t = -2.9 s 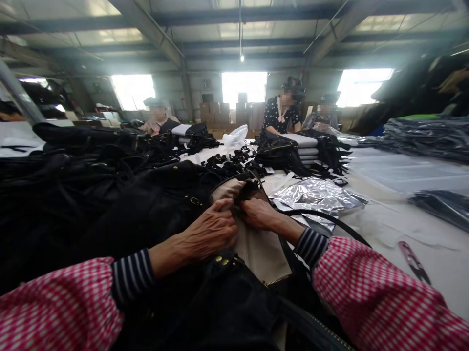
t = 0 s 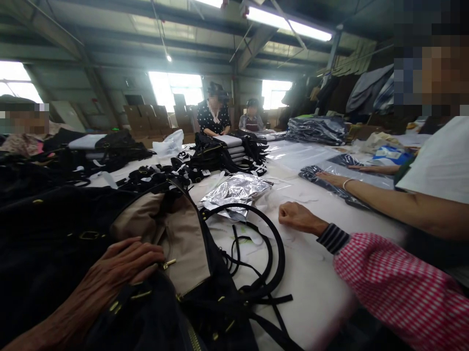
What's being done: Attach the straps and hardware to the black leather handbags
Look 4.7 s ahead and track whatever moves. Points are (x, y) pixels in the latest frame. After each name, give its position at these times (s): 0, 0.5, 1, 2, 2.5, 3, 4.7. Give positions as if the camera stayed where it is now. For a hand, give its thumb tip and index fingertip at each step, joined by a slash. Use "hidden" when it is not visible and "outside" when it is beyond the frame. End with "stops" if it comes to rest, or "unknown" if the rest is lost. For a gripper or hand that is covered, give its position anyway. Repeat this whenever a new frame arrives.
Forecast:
black leather handbag with gold buckles: hidden hidden (94, 294) (86, 323) (108, 277) (104, 288) hidden
thin white tag string: hidden hidden (284, 211) (192, 256) (232, 239) (252, 241) hidden
right hand: (284, 219)/(286, 222) (318, 239)/(323, 244) (291, 221)/(295, 226) (198, 262)/(197, 261) (239, 243)/(238, 238) (266, 239)/(257, 247) (240, 244)/(240, 250)

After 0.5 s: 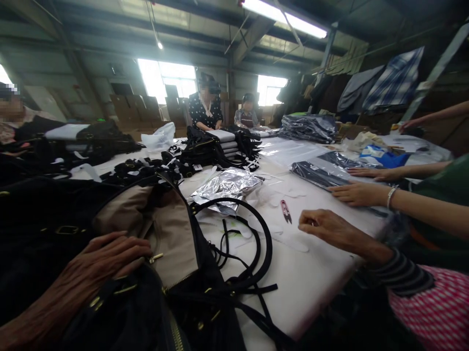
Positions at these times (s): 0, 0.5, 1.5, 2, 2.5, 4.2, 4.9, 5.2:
black leather handbag with gold buckles: hidden (68, 290) (60, 320) (86, 273) (81, 284) hidden (69, 293) (62, 316)
light green paper tag: hidden hidden hidden hidden hidden hidden (231, 231) (213, 226)
thin white tag string: hidden (272, 205) (178, 249) (219, 232) (239, 234) hidden (236, 222) (221, 220)
right hand: (302, 231)/(307, 236) (278, 215)/(281, 220) (184, 255)/(183, 255) (226, 236)/(224, 231) (252, 232)/(243, 239) (228, 238)/(228, 243) (239, 226)/(241, 228) (220, 223)/(224, 227)

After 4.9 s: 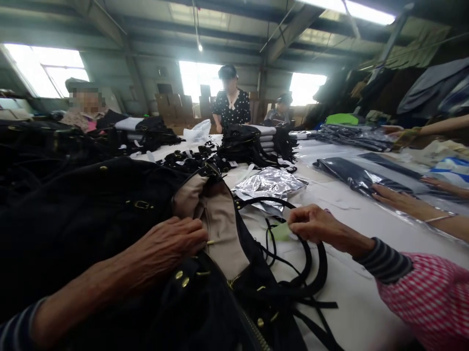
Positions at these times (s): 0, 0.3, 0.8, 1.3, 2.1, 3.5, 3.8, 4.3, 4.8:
black leather handbag with gold buckles: (150, 258) (149, 276) (146, 275) (146, 259) (145, 288) (164, 255) (162, 237) (155, 227) (160, 220)
light green paper tag: (282, 232) (269, 224) (202, 226) (202, 222) hidden hidden hidden hidden hidden
thin white tag string: (289, 224) (278, 219) hidden hidden (215, 216) hidden hidden hidden hidden
left hand: (194, 243)/(196, 250) (194, 247)/(196, 251) (200, 241)/(196, 246) (201, 236)/(195, 246) (216, 252)/(215, 246) (205, 222)/(215, 222) (208, 208)/(215, 211) (202, 207)/(206, 210) (210, 207)/(210, 215)
right hand: (292, 228)/(294, 232) (277, 223)/(280, 227) (209, 232)/(208, 236) (210, 225)/(205, 230) (222, 217)/(221, 220) (226, 231)/(222, 229) (226, 233)/(224, 231) (209, 205)/(212, 209) (210, 219)/(212, 219)

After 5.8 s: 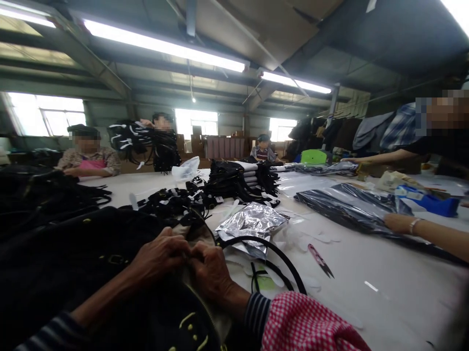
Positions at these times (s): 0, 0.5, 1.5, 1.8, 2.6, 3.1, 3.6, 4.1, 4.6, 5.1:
black leather handbag with gold buckles: (128, 288) (121, 308) outside outside outside outside (117, 326) (115, 327) (114, 346) (115, 326)
thin white tag string: hidden hidden hidden hidden hidden hidden hidden (198, 252) (193, 248) (195, 239)
left hand: (181, 257)/(186, 257) (183, 265)/(186, 267) (186, 252)/(182, 262) (187, 253)/(183, 263) (193, 251)/(185, 258) (180, 260)/(182, 264) (197, 247)/(190, 253) (196, 259)/(198, 252) (197, 253)/(198, 255) (200, 258)/(200, 261)
right hand: (190, 262)/(189, 265) (186, 259)/(191, 263) (190, 276)/(195, 282) (189, 275)/(196, 279) (182, 268)/(185, 266) (190, 268)/(191, 272) (191, 258)/(198, 252) (201, 256)/(202, 252) (194, 251)/(199, 248) (196, 230)/(200, 231)

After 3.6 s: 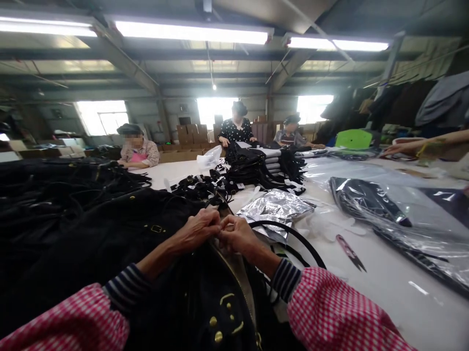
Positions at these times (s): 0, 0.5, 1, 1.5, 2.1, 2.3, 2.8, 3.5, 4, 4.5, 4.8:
black leather handbag with gold buckles: (161, 278) (160, 278) (160, 291) (160, 278) (144, 268) (147, 266) (161, 293) (160, 289) (162, 293) stops
thin white tag string: hidden (220, 231) (216, 226) (217, 219) hidden hidden hidden hidden hidden (219, 230) hidden
bundled black strap with clasps: hidden hidden hidden hidden (211, 189) (219, 197) (264, 243) (262, 246) (245, 255) (240, 266) (247, 264)
left hand: (219, 227)/(214, 231) (218, 236)/(221, 231) (219, 231)/(220, 233) (222, 235)/(222, 239) (235, 248)/(234, 242) (233, 246)/(229, 246) (225, 237)/(225, 243) stops
right hand: (214, 235)/(220, 231) (222, 234)/(223, 231) (216, 229)/(221, 227) (217, 211)/(221, 212) (203, 189)/(205, 189) unknown

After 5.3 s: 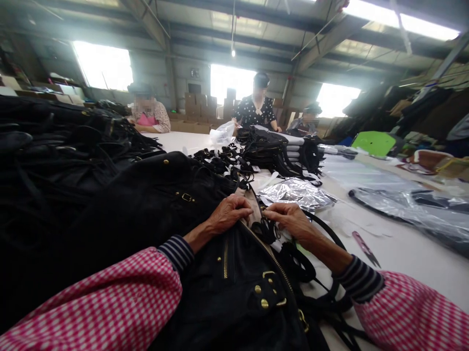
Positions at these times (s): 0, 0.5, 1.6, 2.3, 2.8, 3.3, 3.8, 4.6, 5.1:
black leather handbag with gold buckles: (194, 255) (198, 260) (196, 260) (196, 255) (194, 258) (195, 257) (195, 256) (194, 247) (195, 244)
bundled black strap with clasps: (280, 244) (279, 223) (277, 228) (274, 232) (272, 235) (270, 234) (269, 232) stops
left hand: (253, 212)/(250, 217) (254, 213)/(250, 220) (254, 215)/(248, 221) (254, 219)/(256, 220) (255, 222)/(257, 221) (256, 218)/(256, 223) (255, 213)/(254, 220) stops
right hand: (264, 214)/(266, 218) (262, 195)/(264, 202) (264, 203)/(263, 204) (260, 214)/(255, 212) (258, 216)/(258, 213) (255, 208)/(255, 208) (255, 211)/(255, 212) stops

